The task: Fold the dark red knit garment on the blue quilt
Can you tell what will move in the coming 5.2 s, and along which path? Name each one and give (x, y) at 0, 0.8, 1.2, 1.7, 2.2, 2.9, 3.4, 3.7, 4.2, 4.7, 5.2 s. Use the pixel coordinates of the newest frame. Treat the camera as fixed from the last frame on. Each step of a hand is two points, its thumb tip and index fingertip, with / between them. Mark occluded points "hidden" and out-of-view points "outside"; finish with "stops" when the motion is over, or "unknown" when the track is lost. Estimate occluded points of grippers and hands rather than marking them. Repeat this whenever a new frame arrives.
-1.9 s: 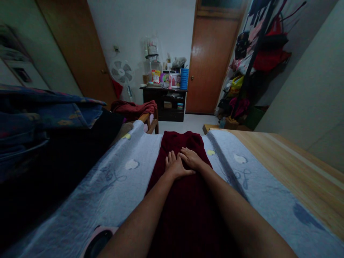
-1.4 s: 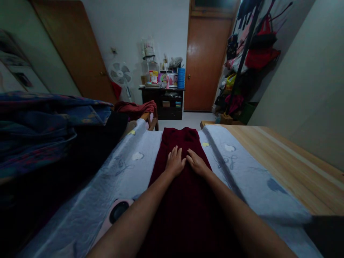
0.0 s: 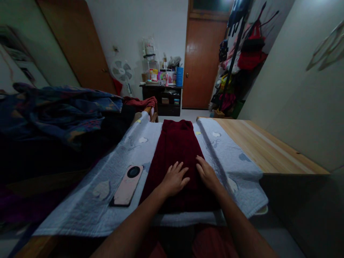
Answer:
left hand: (189, 179)/(188, 169) (187, 180)/(188, 170) (187, 180)/(187, 171) (186, 181)/(189, 176) (186, 194)/(188, 178) (178, 179)/(180, 168) (178, 180)/(183, 168) (179, 180)/(184, 168) (182, 189)/(191, 180) (182, 191)/(190, 182) (184, 192)/(190, 182)
right hand: (197, 165)/(195, 157) (189, 170)/(193, 161) (191, 176)/(193, 166) (193, 184)/(194, 173) (199, 188)/(198, 184) (188, 210)/(187, 191) (191, 200)/(187, 194) (189, 201)/(185, 195) (193, 219)/(186, 202) (199, 161)/(200, 154) (192, 162)/(196, 155)

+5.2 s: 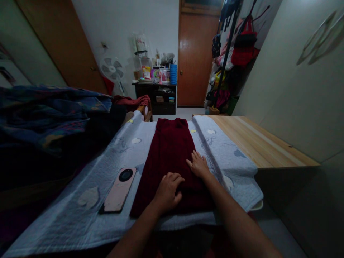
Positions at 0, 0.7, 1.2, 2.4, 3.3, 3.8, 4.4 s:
left hand: (179, 193)/(185, 182) (179, 191)/(187, 180) (179, 191)/(186, 183) (180, 192)/(186, 180) (180, 194)/(188, 181) (167, 183)/(165, 173) (159, 183)/(162, 176)
right hand: (187, 161)/(191, 154) (191, 174)/(192, 166) (196, 152)/(193, 150) (194, 181)/(193, 167) (192, 179)/(186, 169) (186, 183)/(181, 174) (181, 190)/(179, 176)

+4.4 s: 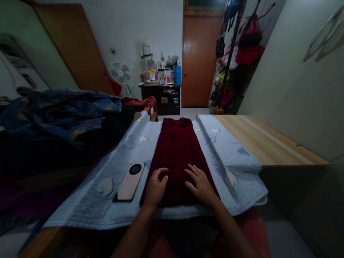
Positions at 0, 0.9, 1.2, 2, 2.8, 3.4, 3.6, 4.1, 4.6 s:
left hand: (166, 176)/(168, 170) (163, 178)/(168, 173) (160, 178)/(165, 172) (182, 190)/(183, 176) (183, 208)/(183, 176) (184, 210)/(184, 176) (185, 200)/(183, 176) (184, 199)/(184, 177) (183, 191)/(182, 176)
right hand: (186, 183)/(184, 170) (189, 187)/(184, 171) (189, 186)/(183, 172) (190, 185)/(184, 177) (193, 185)/(188, 181) (190, 184)/(186, 175) (191, 184)/(185, 181) (190, 176)/(190, 179) (184, 181)/(181, 170)

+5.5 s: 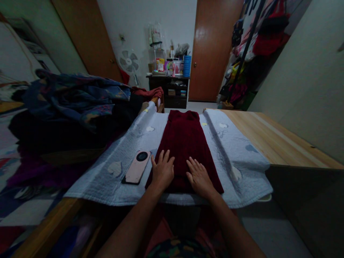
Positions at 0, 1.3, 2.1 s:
left hand: (173, 165)/(176, 157) (187, 167)/(186, 156) unknown
right hand: (188, 173)/(186, 161) (199, 176)/(191, 168) (198, 175)/(192, 172)

